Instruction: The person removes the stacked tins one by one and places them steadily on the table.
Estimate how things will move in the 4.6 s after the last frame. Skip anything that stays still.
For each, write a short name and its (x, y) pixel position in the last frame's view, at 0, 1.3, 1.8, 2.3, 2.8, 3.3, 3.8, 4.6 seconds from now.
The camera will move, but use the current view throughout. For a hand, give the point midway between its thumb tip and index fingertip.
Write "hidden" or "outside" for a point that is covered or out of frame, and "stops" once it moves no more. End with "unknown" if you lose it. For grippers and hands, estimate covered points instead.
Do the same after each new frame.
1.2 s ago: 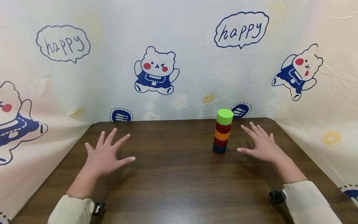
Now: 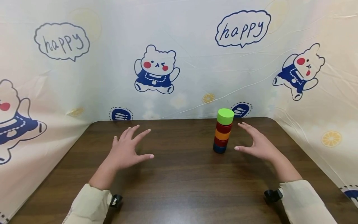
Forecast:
left hand: (146, 143) (165, 140) (171, 140) (177, 140) unknown
right hand: (232, 136) (228, 131) (225, 130) (223, 130) stops

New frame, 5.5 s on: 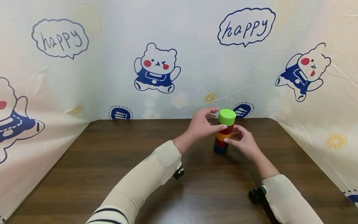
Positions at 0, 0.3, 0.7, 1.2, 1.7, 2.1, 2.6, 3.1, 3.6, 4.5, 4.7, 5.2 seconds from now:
green round tin: (227, 117) (227, 117) (228, 117) (226, 117) (224, 118) (221, 118) (217, 119) (214, 119) (210, 121) (206, 125) (205, 126) (203, 129)
left hand: (219, 118) (221, 116) (223, 117) (222, 117) (219, 118) (216, 119) (211, 119) (209, 120) (205, 121) (200, 125) (200, 126) (198, 130)

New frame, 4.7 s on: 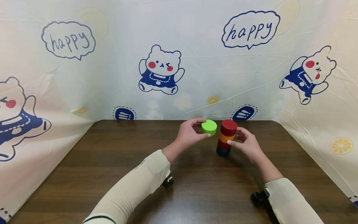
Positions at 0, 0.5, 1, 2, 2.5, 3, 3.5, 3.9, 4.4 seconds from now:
green round tin: (209, 128) (206, 130) (203, 133) (199, 138) (196, 141) (195, 143) stops
left hand: (203, 127) (201, 131) (198, 133) (193, 139) (190, 141) (188, 144) (187, 144) (188, 142) (191, 138)

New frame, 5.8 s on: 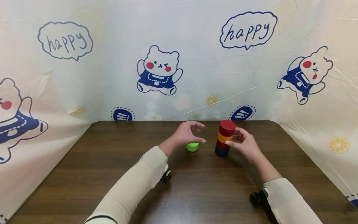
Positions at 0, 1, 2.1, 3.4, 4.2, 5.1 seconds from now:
red round tin: (227, 128) (227, 128) (227, 128) (227, 128) (225, 128) (220, 129)
left hand: (200, 134) (209, 132) (219, 126) (223, 127) (220, 128) (215, 128)

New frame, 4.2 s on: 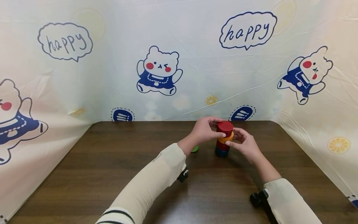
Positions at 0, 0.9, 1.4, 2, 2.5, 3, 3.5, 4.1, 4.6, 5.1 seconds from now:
red round tin: (225, 129) (220, 129) (215, 130) (210, 130) (206, 132) (201, 134) (196, 135) (190, 137) (182, 137) (176, 139)
left hand: (220, 128) (214, 128) (209, 129) (204, 130) (199, 132) (195, 134) (190, 134) (183, 136) (176, 137) (170, 138)

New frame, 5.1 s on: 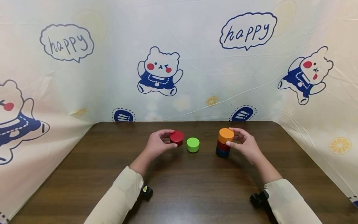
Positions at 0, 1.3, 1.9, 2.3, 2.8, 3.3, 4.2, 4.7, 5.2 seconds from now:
red round tin: (177, 139) (173, 145) stops
left hand: (170, 138) (167, 145) (166, 145) (166, 142) (167, 141) (169, 139) (177, 136) (182, 135) (188, 135)

